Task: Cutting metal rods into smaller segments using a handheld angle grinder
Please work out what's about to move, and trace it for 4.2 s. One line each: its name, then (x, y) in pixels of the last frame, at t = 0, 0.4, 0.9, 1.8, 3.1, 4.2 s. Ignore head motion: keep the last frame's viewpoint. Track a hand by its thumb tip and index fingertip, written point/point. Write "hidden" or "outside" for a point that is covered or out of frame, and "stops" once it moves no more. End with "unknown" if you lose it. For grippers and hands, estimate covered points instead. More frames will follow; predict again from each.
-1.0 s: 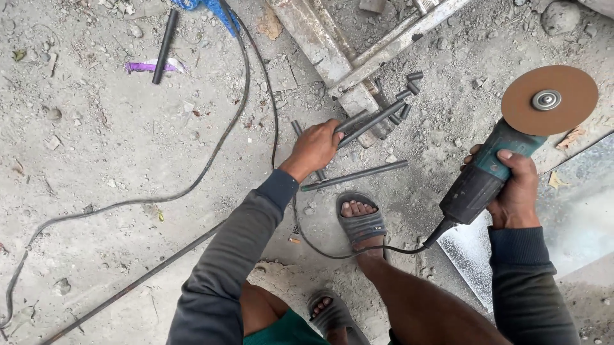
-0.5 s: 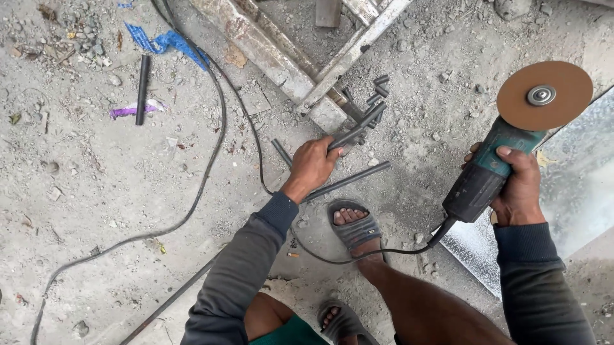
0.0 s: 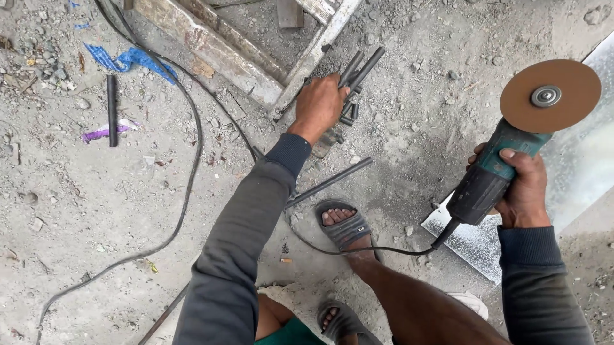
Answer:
angle grinder: (511, 149) (473, 160) (413, 167) (381, 146) (426, 159) (408, 148)
long metal rod: (259, 196) (259, 206) (249, 212) (235, 229) (236, 230) (217, 254)
short metal rod: (343, 77) (352, 67) (354, 70) (358, 69) (358, 70) (166, 175)
left hand: (348, 91)/(341, 89) (356, 74)/(354, 74) (355, 76)/(357, 66) (358, 75)/(359, 64) (358, 76)/(358, 72) (171, 175)/(165, 173)
right hand: (503, 154)/(497, 139) (460, 171)/(466, 153) (403, 186)/(410, 151) (379, 166)/(382, 135) (407, 176)/(423, 147) (397, 163)/(410, 141)

